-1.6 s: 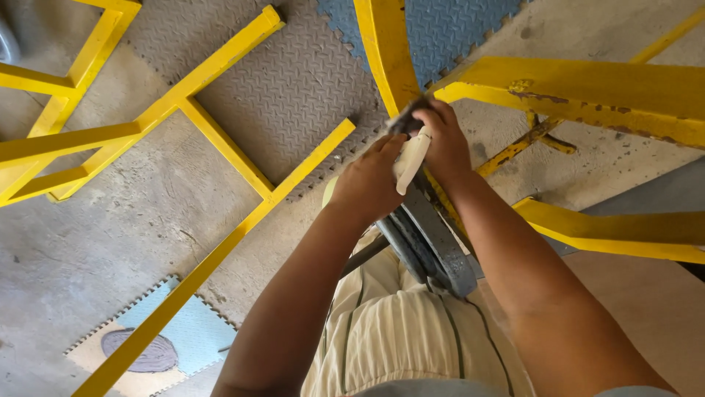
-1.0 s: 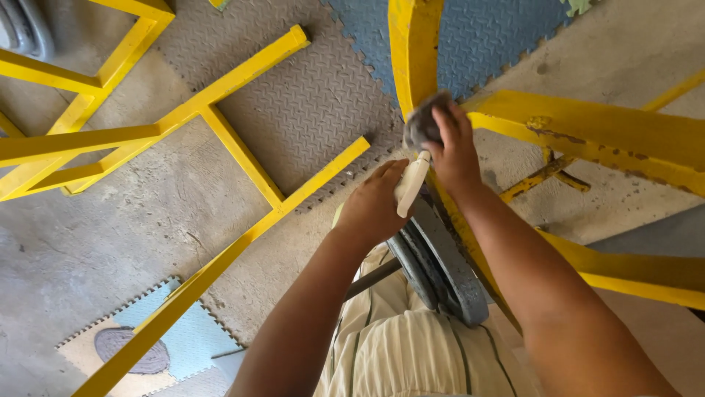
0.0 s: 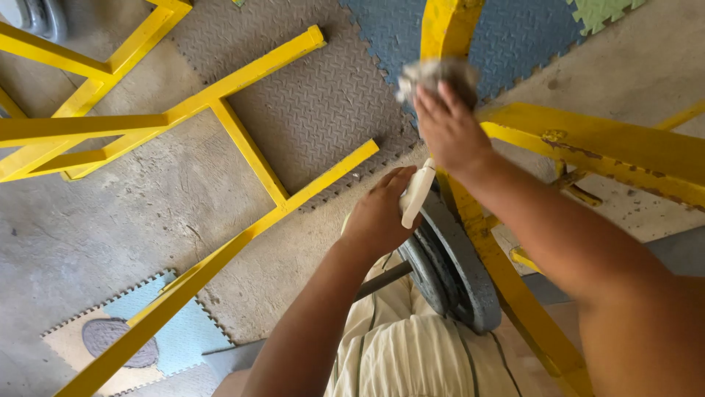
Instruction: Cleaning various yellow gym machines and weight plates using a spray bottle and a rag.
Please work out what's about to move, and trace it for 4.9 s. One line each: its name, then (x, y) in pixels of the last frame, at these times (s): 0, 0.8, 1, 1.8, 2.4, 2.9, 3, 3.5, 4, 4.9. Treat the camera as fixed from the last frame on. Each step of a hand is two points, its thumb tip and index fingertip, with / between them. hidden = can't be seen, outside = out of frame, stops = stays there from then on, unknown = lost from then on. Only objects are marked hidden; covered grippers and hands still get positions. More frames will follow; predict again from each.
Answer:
spray bottle with white trigger head: (410, 197) (417, 200) (419, 200) (424, 209) (425, 206) (422, 212) (421, 212) (428, 214) (432, 217) (435, 217)
gray cleaning rag: (437, 84) (454, 156) (461, 176) (443, 136) (423, 78) (442, 87) (446, 41) (442, 46) (475, 169) (438, 137)
left hand: (417, 215)/(414, 165) (418, 220)/(419, 169) (420, 218)/(421, 169) (424, 225)/(428, 176) (430, 226)/(432, 173) (427, 232)/(429, 181) (427, 233)/(428, 182) (432, 234)/(434, 178) (437, 238)/(438, 184) (438, 237)/(441, 185)
right hand: (444, 132)/(426, 114) (470, 187)/(453, 170) (460, 216)/(435, 202) (457, 169)/(431, 163) (436, 116)/(413, 98) (449, 120)/(432, 98) (444, 77)/(437, 49) (465, 17)/(472, 8) (477, 148)/(462, 162) (435, 158)/(457, 126)

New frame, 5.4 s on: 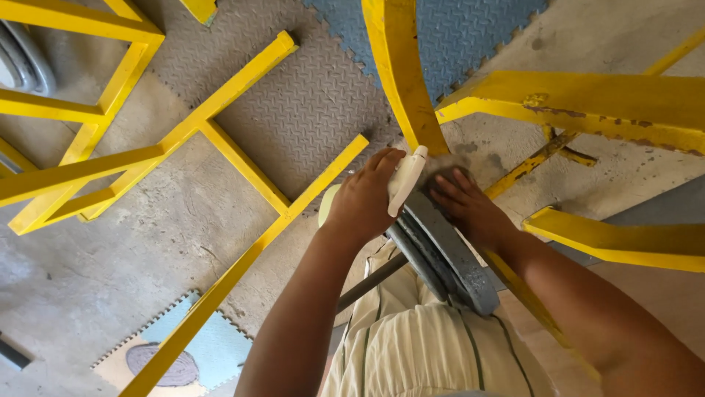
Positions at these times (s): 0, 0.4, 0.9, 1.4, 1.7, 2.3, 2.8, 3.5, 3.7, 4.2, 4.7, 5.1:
spray bottle with white trigger head: (399, 185) (395, 194) (386, 196) (389, 206) (418, 227) (437, 263) (443, 288) (438, 319) (434, 325) (417, 321) (406, 316) (407, 318)
gray cleaning rag: (449, 181) (406, 127) (433, 210) (404, 158) (478, 226) (434, 178) (482, 247) (472, 249) (470, 248) (483, 283) (480, 228) (469, 228)
left hand: (395, 202)/(400, 154) (399, 210)/(403, 163) (394, 213)/(389, 167) (397, 224)/(394, 174) (426, 246)/(426, 196) (442, 281)/(445, 231) (453, 305)/(453, 259) (445, 333)/(441, 290) (440, 339)/(434, 295) (427, 337)/(420, 291) (414, 330)/(407, 286) (417, 337)/(408, 289)
right hand: (448, 217)/(430, 190) (412, 171)/(403, 139) (437, 212)/(430, 176) (404, 173)/(404, 144) (476, 248)/(494, 212) (437, 202)/(443, 162) (488, 245)/(491, 217) (490, 256)/(486, 228) (487, 238)/(467, 222) (500, 253)/(474, 244) (453, 258)/(446, 229) (452, 260)/(443, 237)

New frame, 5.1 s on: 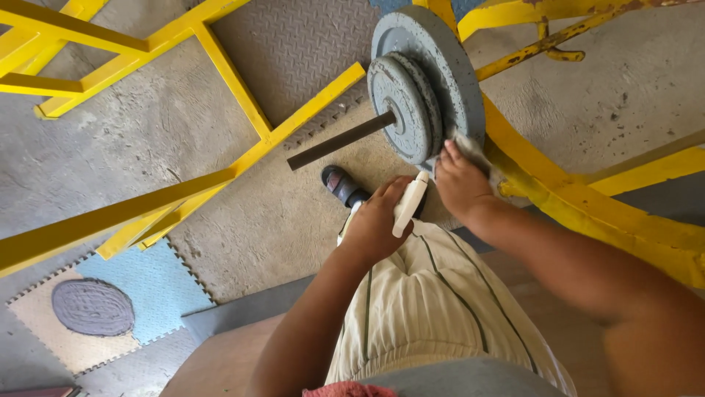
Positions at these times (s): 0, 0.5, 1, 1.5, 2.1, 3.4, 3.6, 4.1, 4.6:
spray bottle with white trigger head: (404, 207) (418, 211) (459, 224) (475, 234) (538, 270) (652, 367) (655, 371) (618, 376) outside
gray cleaning rag: (469, 157) (454, 109) (560, 201) (535, 184) (659, 236) outside outside outside outside
left hand: (411, 228)/(410, 178) (423, 226)/(426, 178) (460, 243)/(473, 191) (476, 253)/(493, 199) (535, 288)/(573, 234) (644, 390)/(702, 337) (642, 395)/outside outside/(679, 352) outside
right hand: (448, 187)/(442, 166) (444, 156)/(444, 122) (539, 206)/(544, 168) (520, 219)/(512, 198) (618, 283)/(611, 237) (698, 309)/outside outside outside outside

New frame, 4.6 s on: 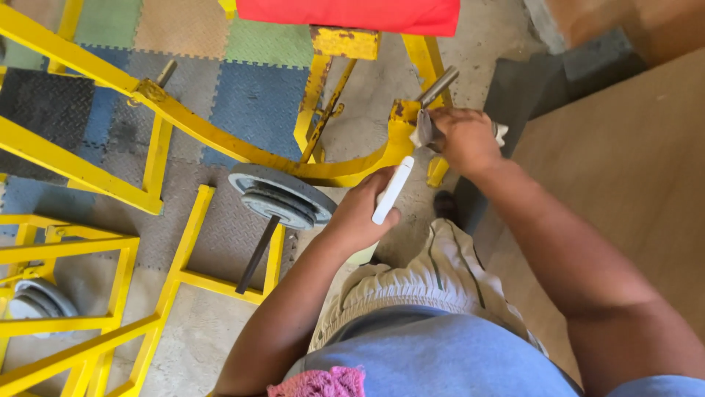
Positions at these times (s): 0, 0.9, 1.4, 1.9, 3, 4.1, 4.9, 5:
spray bottle with white trigger head: (389, 198) (457, 116) (461, 109) (461, 107) (430, 131) (440, 141) (468, 126) (471, 125)
gray cleaning rag: (441, 130) (436, 75) (445, 61) (470, 43) (421, 98) (428, 79) (411, 87) (408, 88)
left hand: (394, 209)/(395, 164) (476, 124)/(456, 85) (479, 117)/(453, 81) (481, 112)/(452, 75) (448, 132)/(416, 101) (458, 144)/(427, 107) (489, 126)/(462, 89) (489, 123)/(461, 89)
right hand: (442, 135)/(433, 108) (451, 88)/(428, 73) (452, 80)/(429, 67) (472, 57)/(449, 44) (442, 119)/(417, 82) (444, 86)/(433, 65) (426, 90)/(408, 79) (418, 85)/(402, 74)

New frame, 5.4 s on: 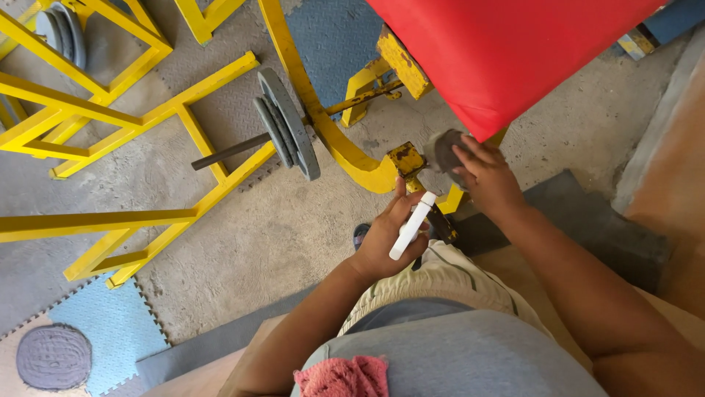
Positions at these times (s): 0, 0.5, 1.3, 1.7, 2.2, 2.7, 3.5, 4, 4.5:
spray bottle with white trigger head: (409, 229) (408, 227) (405, 227) (403, 226) (404, 226) (398, 218) (424, 173) (462, 164) (432, 159)
gray cleaning rag: (446, 152) (454, 163) (403, 153) (400, 157) (446, 159) (446, 147) (466, 26) outside (506, 74)
left hand: (424, 237)/(424, 194) (423, 237)/(424, 192) (418, 237)/(421, 196) (415, 235)/(418, 193) (417, 236)/(420, 194) (406, 229)/(407, 185) (443, 182)/(439, 125) (479, 171)/(465, 125) (454, 169)/(436, 123)
right hand: (454, 172)/(452, 151) (454, 167)/(454, 143) (420, 174)/(416, 150) (405, 163)/(401, 138) (448, 202)/(438, 160) (460, 173)/(445, 139) (433, 47)/(424, 0) (421, 2)/outside (486, 115)/(463, 83)

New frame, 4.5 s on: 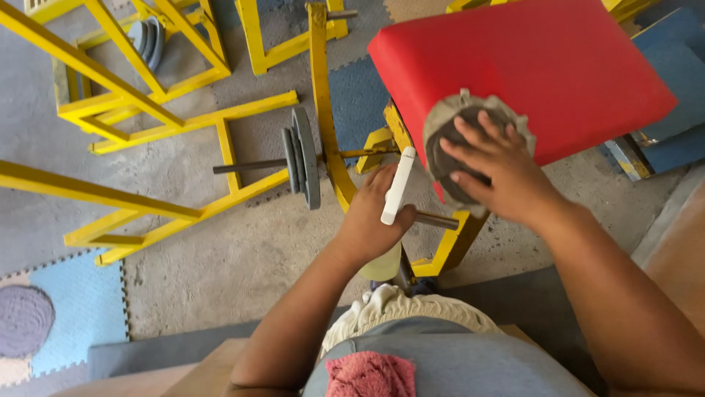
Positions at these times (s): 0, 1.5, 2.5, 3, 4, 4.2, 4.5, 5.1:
spray bottle with white trigger head: (393, 198) (419, 205) (438, 201) (428, 202) (426, 208) (432, 204) (456, 199) (458, 203)
gray cleaning rag: (476, 149) (479, 149) (546, 112) (499, 154) (433, 82) (465, 127) (572, 99) (502, 152)
left hand: (410, 213)/(405, 169) (436, 216)/(424, 169) (451, 214)/(441, 182) (442, 214)/(424, 171) (443, 221)/(427, 178) (448, 217)/(436, 170) (470, 212)/(461, 167) (473, 216)/(459, 166)
right hand: (452, 178)/(441, 146) (455, 181)/(437, 152) (533, 105)/(530, 79) (473, 184)/(457, 151) (414, 130)/(401, 114) (438, 173)/(423, 155) (547, 95)/(548, 72) (487, 182)/(473, 151)

